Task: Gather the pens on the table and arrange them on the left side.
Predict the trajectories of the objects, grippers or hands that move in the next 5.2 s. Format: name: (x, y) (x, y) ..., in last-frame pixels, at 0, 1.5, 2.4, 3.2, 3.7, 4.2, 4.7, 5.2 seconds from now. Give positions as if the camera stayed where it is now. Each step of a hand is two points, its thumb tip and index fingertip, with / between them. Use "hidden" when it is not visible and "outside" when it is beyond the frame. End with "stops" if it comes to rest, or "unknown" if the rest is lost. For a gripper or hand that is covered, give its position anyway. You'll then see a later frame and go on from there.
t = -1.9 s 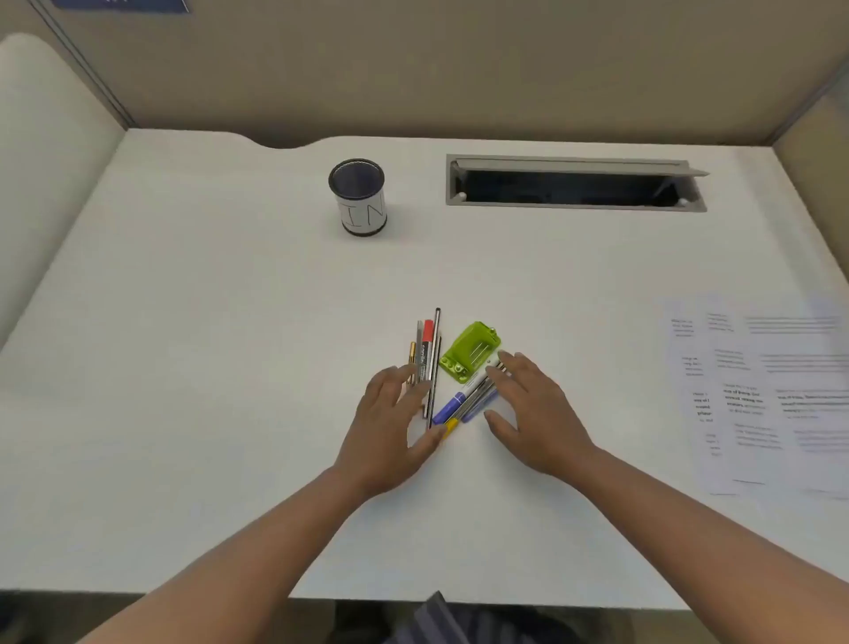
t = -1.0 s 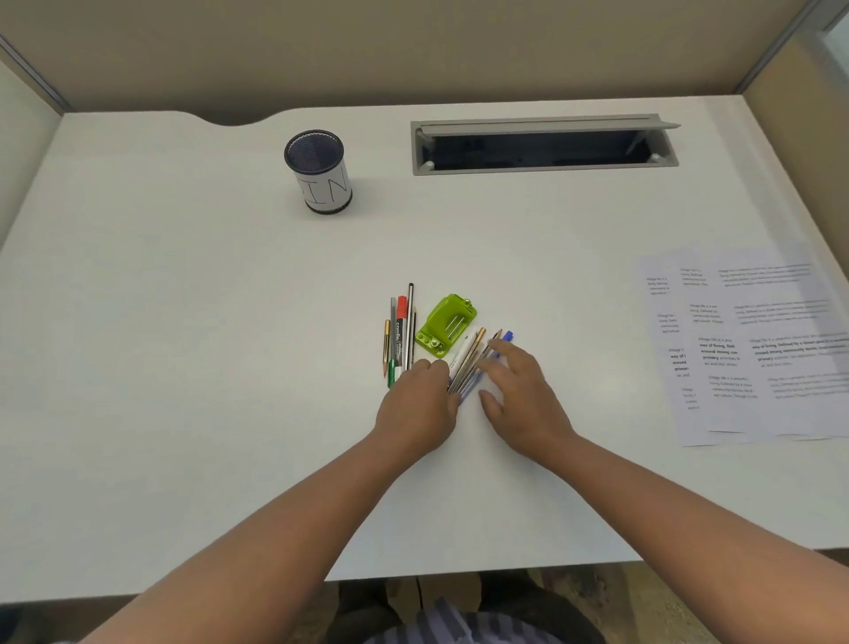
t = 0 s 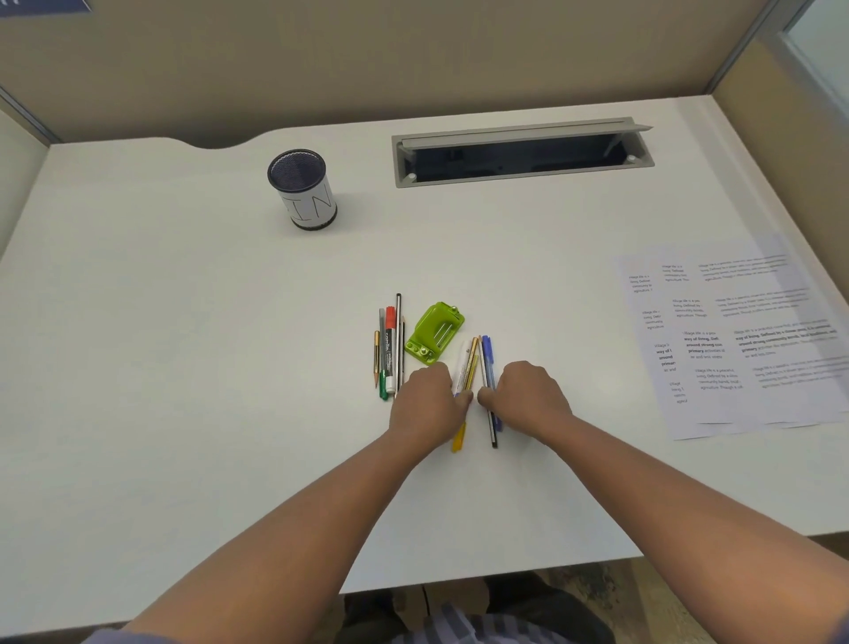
bunch of pens: (464, 378) (421, 373) (433, 372) (458, 352) (450, 356) (448, 359) (443, 365) (400, 373)
left hand: (469, 390)/(446, 392) (423, 372)/(441, 357) (416, 374)/(423, 367) (394, 362)/(366, 341) (366, 377)/(357, 353) (364, 383)/(356, 368) (348, 393)/(353, 371) (384, 372)/(384, 361)
right hand: (483, 394)/(507, 401) (433, 370)/(426, 381) (439, 402)/(439, 401) (454, 377)/(451, 372) (449, 385)/(444, 381) (446, 389)/(442, 384) (442, 396)/(442, 394) (423, 388)/(424, 383)

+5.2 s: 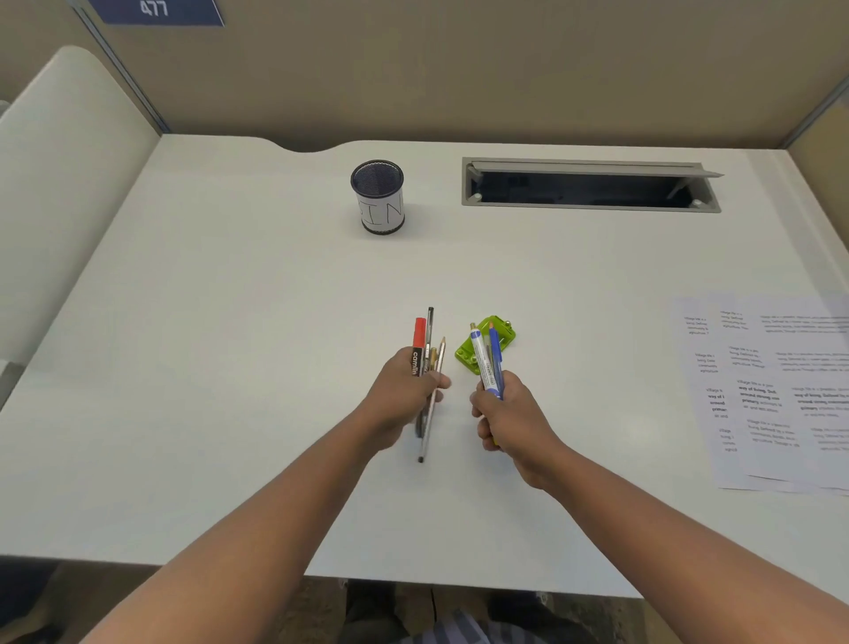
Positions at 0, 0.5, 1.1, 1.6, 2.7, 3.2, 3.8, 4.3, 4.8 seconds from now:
bunch of pens: (454, 376) (448, 362) (407, 338) (295, 329) (221, 365) (216, 369) (214, 369) (215, 368) (207, 368)
left hand: (437, 374)/(438, 363) (445, 357)/(460, 344) (425, 342)/(425, 340) (227, 350)/(225, 338) (146, 361)/(119, 338) (134, 368)/(112, 350) (138, 367)/(106, 348) (141, 371)/(101, 345) (119, 374)/(108, 380)
right hand: (474, 393)/(475, 389) (448, 370)/(449, 353) (411, 378)/(419, 333) (248, 352)/(222, 286) (148, 348)/(132, 332) (142, 354)/(125, 334) (144, 358)/(125, 332) (151, 361)/(124, 335) (148, 353)/(152, 350)

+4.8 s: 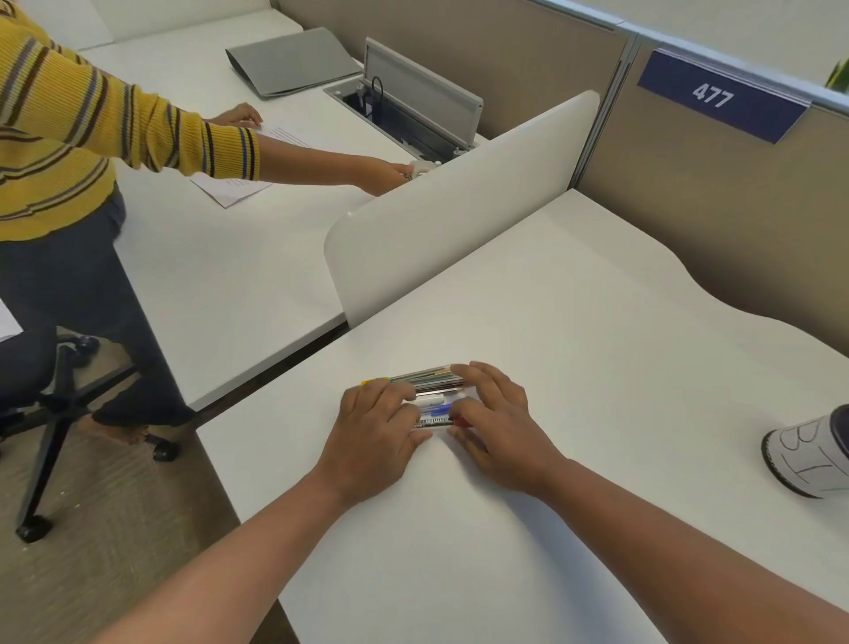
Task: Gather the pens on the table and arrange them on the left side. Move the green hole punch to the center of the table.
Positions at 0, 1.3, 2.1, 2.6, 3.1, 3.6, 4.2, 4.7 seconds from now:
bunch of pens: (431, 397) (437, 384) (374, 351) stops
left hand: (423, 422)/(407, 414) (428, 402)/(422, 366) outside outside outside outside outside outside
right hand: (456, 419)/(458, 415) (457, 398)/(457, 364) outside outside outside outside outside outside

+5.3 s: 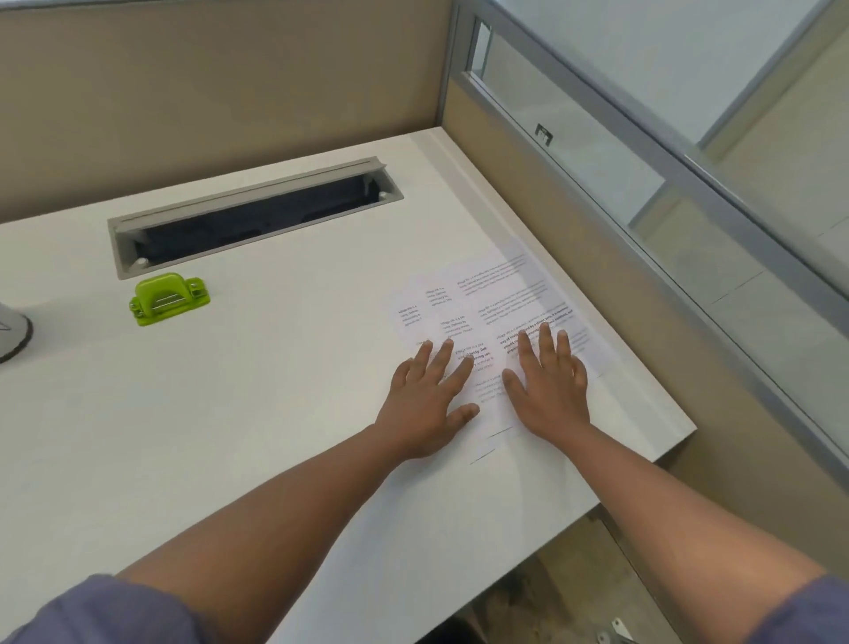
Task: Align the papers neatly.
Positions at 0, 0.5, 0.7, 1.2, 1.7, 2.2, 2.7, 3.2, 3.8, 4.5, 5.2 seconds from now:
stack of printed papers: (497, 345) (456, 356) (384, 377) (240, 448) (232, 454) (223, 467) (244, 464) (165, 393) (130, 336) (148, 342) (182, 376)
left hand: (473, 402)/(467, 354) (401, 429)/(401, 384) (300, 471)/(306, 419) (71, 612)/(94, 537) outside (36, 552)/(18, 553) (110, 520)/(91, 515) outside outside outside outside
right hand: (511, 370)/(528, 334) (443, 402)/(458, 364) (350, 444)/(368, 396) (167, 558)/(188, 492) (248, 420)/(273, 407) (194, 469)/(221, 460) (184, 502)/(191, 470) (96, 486)/(85, 426) (2, 457)/(58, 327) (114, 417)/(79, 390) (158, 430)/(103, 427)

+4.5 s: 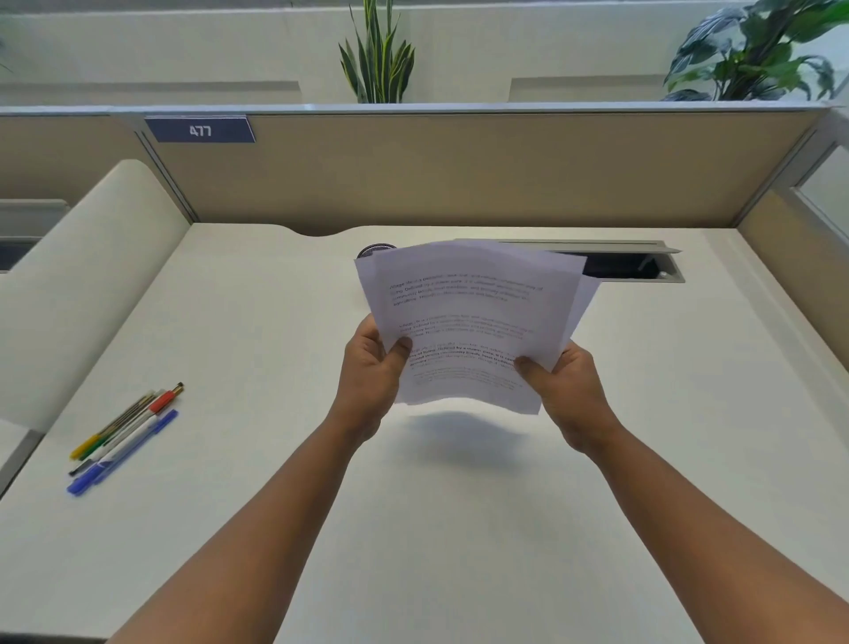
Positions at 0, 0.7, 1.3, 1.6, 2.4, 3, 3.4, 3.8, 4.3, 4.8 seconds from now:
stack of printed papers: (471, 325) (474, 356) (471, 347) (476, 346) (486, 347) (440, 333) (452, 335) (469, 370) (470, 370) (463, 356)
left hand: (408, 338)/(412, 317) (416, 354)/(422, 336) (398, 345)/(422, 330) (412, 373)/(428, 354) (431, 376)/(441, 364) (416, 380)/(419, 366) (412, 379)/(409, 369) (380, 367)/(382, 350) (391, 375)/(392, 361) (386, 367)/(388, 353)
right hand: (517, 361)/(513, 336) (518, 382)/(505, 364) (523, 381)/(503, 357) (524, 390)/(501, 370) (522, 407)/(500, 388) (497, 404)/(500, 385) (508, 391)/(502, 372) (543, 389)/(528, 373) (545, 389)/(539, 372) (533, 386)/(531, 375)

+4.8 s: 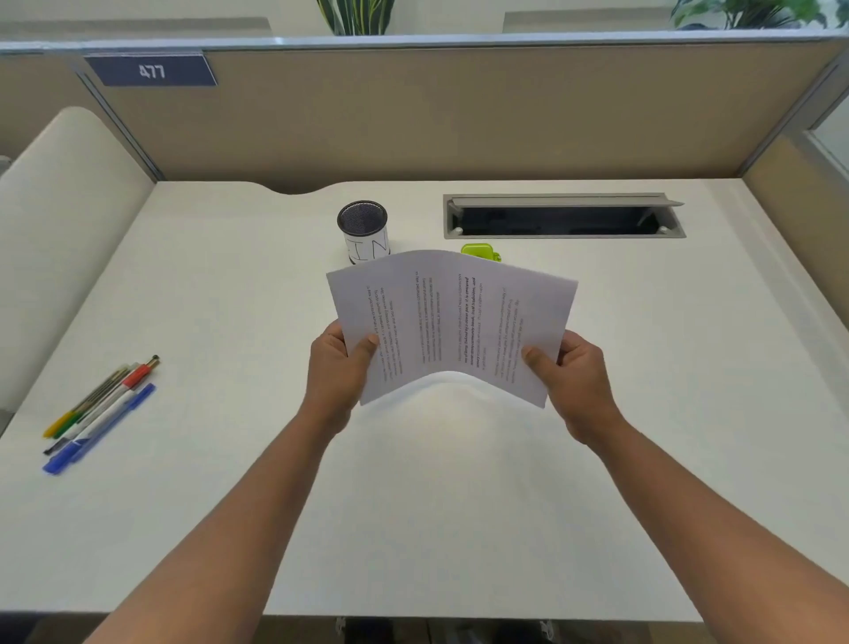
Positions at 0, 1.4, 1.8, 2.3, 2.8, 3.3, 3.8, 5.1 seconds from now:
stack of printed papers: (452, 321) (464, 308) (467, 308) (455, 319) (461, 328) (428, 305) (461, 313) (450, 328)
left hand: (371, 334)/(372, 320) (387, 348)/(391, 332) (384, 335)/(324, 304) (401, 329)/(406, 316) (401, 339)/(413, 330) (398, 346)/(390, 324) (378, 339)/(305, 324) (379, 345)/(382, 334)
right hand: (527, 350)/(524, 339) (485, 366)/(487, 350) (509, 342)/(498, 329) (511, 352)/(496, 344) (506, 362)/(492, 353) (491, 379)/(485, 364) (530, 350)/(521, 335) (554, 336)/(581, 312)

